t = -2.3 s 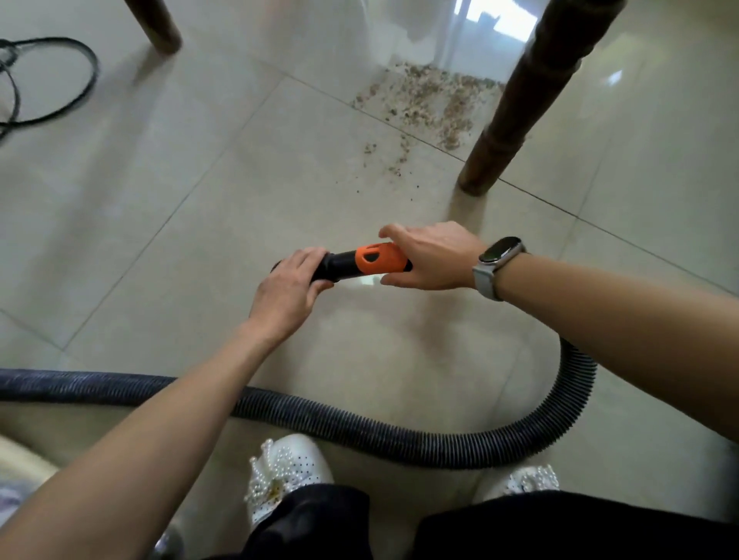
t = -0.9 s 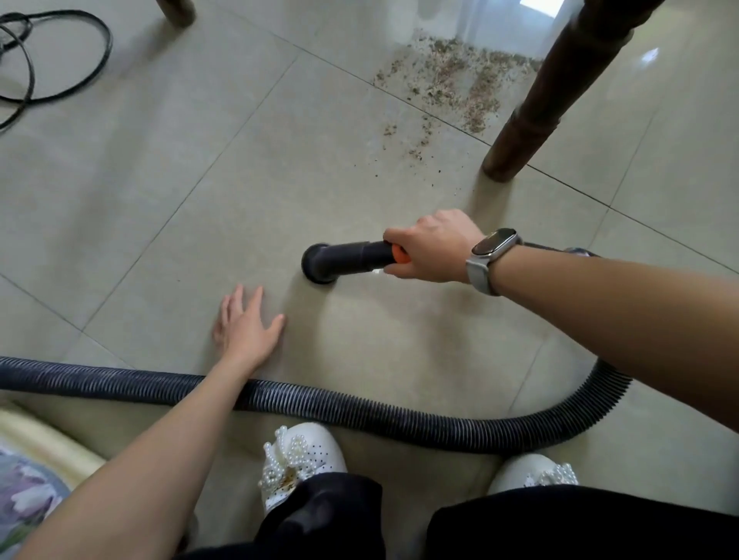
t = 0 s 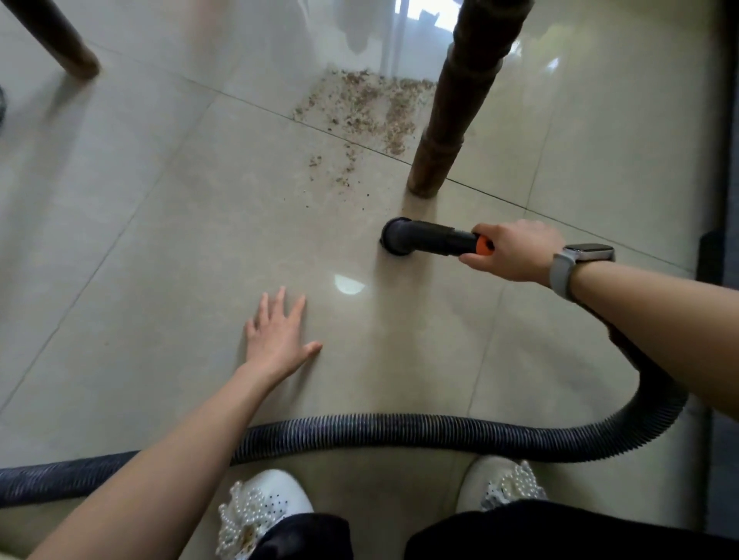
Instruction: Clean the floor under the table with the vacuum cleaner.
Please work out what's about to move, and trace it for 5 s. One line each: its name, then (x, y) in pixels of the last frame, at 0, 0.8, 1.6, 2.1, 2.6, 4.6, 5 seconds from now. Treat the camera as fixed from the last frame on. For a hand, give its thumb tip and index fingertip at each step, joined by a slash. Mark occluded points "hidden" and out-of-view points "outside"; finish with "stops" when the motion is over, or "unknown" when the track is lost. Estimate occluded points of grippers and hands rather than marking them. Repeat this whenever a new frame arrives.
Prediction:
black vacuum hose with orange-collared handle and brush nozzle: (485, 245) (389, 166) (332, 142) (295, 184) (276, 153) (174, 195) (163, 211)
left hand: (321, 339)/(299, 290) (340, 296)/(323, 270) (335, 234)/(314, 214) (253, 253)/(265, 253) (168, 200)/(176, 215) (183, 198)/(145, 191) (172, 212)/(138, 197)
right hand: (457, 251)/(472, 241) (366, 163)/(381, 148) outside/(309, 11) (298, 95)/(307, 110) (312, 86)/(330, 104) (237, 160)/(237, 190) (234, 187)/(228, 210)

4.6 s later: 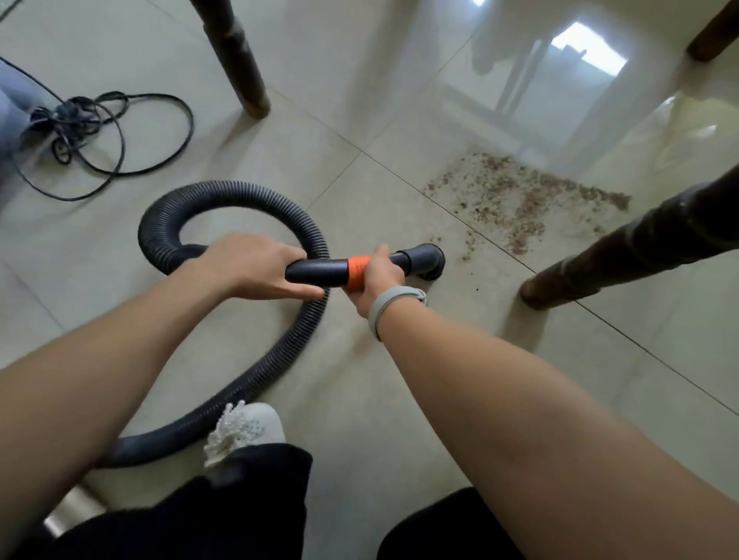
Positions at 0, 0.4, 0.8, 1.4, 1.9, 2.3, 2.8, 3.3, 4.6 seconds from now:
black vacuum hose with orange-collared handle and brush nozzle: (314, 272) (300, 280) (237, 265) (296, 288) (316, 307) (353, 308) (314, 302) (318, 297) (371, 313)
left hand: (326, 289)/(296, 272) (312, 296)/(286, 269) (255, 275)/(219, 277) (309, 295)/(281, 287) (315, 320)/(293, 303) (345, 321)/(314, 296) (303, 326)/(290, 300) (311, 316)/(294, 296) (365, 327)/(346, 307)
right hand: (373, 247)/(361, 265) (361, 266)/(348, 278) (292, 239)/(289, 250) (361, 267)/(359, 284) (395, 288)/(383, 299) (438, 289)/(427, 298) (391, 259)/(384, 273) (395, 248)/(383, 267) (458, 286)/(450, 296)

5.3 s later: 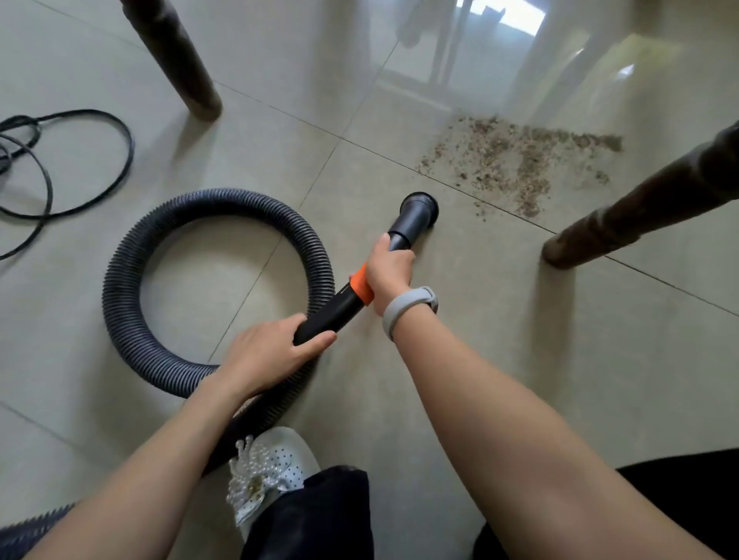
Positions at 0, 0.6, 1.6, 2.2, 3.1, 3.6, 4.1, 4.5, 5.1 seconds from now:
black vacuum hose with orange-collared handle and brush nozzle: (326, 320) (280, 359) (314, 258) (330, 236) (361, 203) (392, 155) (397, 170) (371, 205) (347, 234)
left hand: (335, 335)/(307, 336) (295, 369)/(269, 385) (321, 265)/(291, 288) (332, 252)/(304, 263) (363, 219)/(338, 235) (398, 164)/(375, 187) (404, 177)/(379, 199) (376, 215)/(349, 235) (346, 246)/(326, 266)
right hand: (381, 234)/(386, 253) (322, 269)/(334, 295) (360, 186)/(363, 211) (368, 171)/(366, 193) (384, 148)/(378, 172) (417, 98)/(409, 129) (426, 113)/(412, 145) (406, 152)/(394, 179) (382, 183)/(374, 207)

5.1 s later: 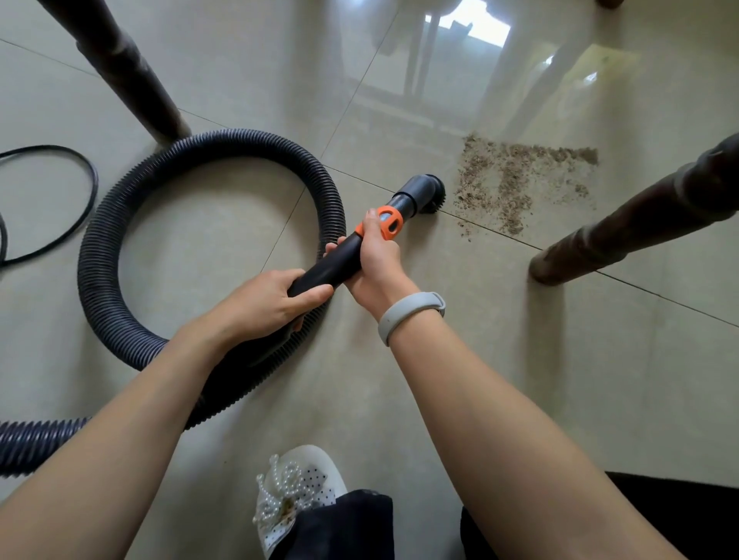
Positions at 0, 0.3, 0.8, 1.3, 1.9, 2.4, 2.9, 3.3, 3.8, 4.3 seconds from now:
black vacuum hose with orange-collared handle and brush nozzle: (330, 269) (332, 281) (358, 293) (359, 270) (387, 269) (413, 286) (426, 278) (399, 271) (383, 248) (389, 216)
left hand: (330, 284)/(309, 303) (330, 298)/(309, 314) (356, 311)/(332, 313) (360, 287)/(334, 300) (388, 285)/(364, 298) (415, 299)/(391, 310) (429, 292)/(402, 303) (405, 284)/(387, 298) (385, 264)/(362, 284) (396, 226)/(368, 251)
right hand: (363, 212)/(357, 238) (369, 230)/(361, 252) (404, 244)/(387, 265) (398, 219)/(383, 241) (424, 218)/(409, 241) (456, 238)/(443, 258) (469, 231)/(455, 252) (434, 217)/(422, 240) (405, 194)/(398, 218) (416, 160)/(406, 185)

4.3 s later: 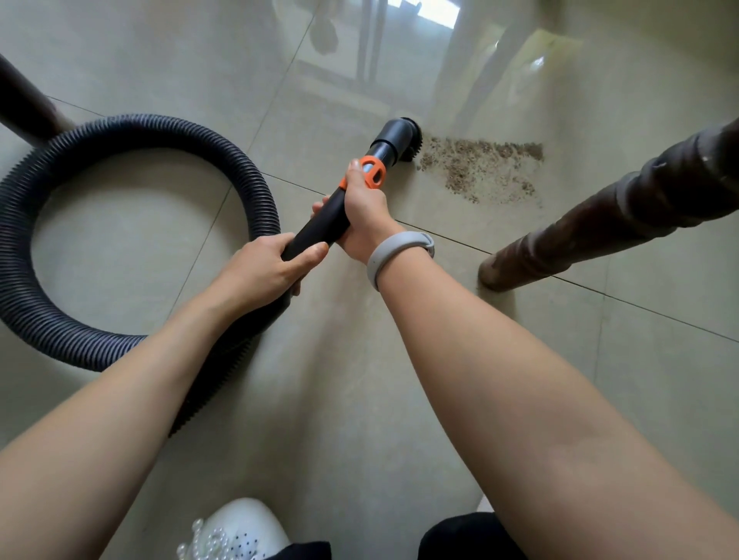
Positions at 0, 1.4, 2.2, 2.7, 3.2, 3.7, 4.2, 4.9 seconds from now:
black vacuum hose with orange-collared handle and brush nozzle: (320, 230) (319, 259) (353, 201) (357, 219) (333, 263) (347, 259) (368, 211) (387, 201)
left hand: (324, 244)/(298, 271) (325, 277)/(294, 297) (360, 215)/(331, 238) (363, 229)/(334, 252) (335, 280)/(315, 294) (348, 276)/(325, 290) (374, 226)/(341, 250) (392, 214)/(357, 236)
right hand: (347, 163)/(339, 192) (355, 198)/(344, 223) (385, 141)/(374, 170) (391, 158)/(380, 186) (376, 206)/(361, 230) (392, 208)/(377, 230) (404, 157)/(391, 182) (423, 151)/(407, 179)

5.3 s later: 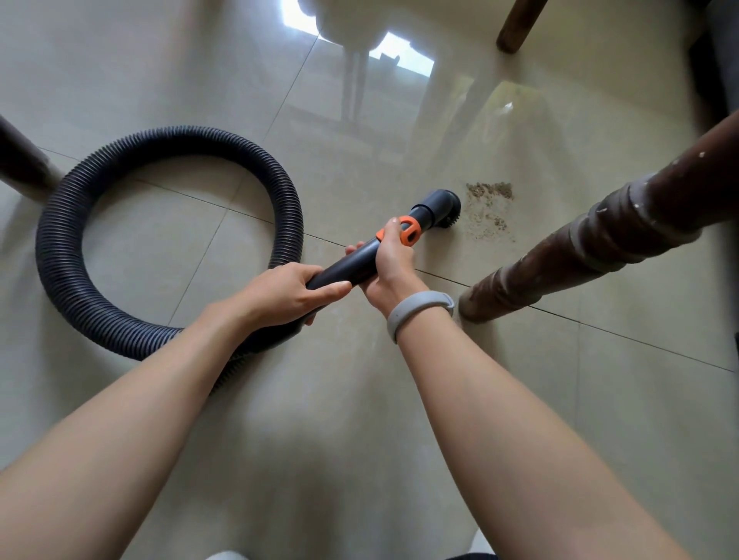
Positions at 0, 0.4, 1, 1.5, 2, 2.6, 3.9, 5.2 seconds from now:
black vacuum hose with orange-collared handle and brush nozzle: (349, 269) (346, 294) (367, 268) (375, 235) (393, 238) (375, 278) (380, 221) (408, 220)
left hand: (352, 284)/(319, 299) (345, 311)/(310, 324) (366, 281)/(336, 297) (378, 246)/(346, 265) (394, 250)/(359, 269) (372, 290)/(340, 303) (371, 234)/(345, 227) (398, 232)/(374, 236)
right hand: (385, 220)/(372, 245) (388, 250)/(373, 270) (403, 221)/(390, 243) (408, 187)/(395, 213) (428, 196)/(409, 220) (422, 240)/(405, 258) (438, 171)/(423, 192) (455, 176)/(438, 197)

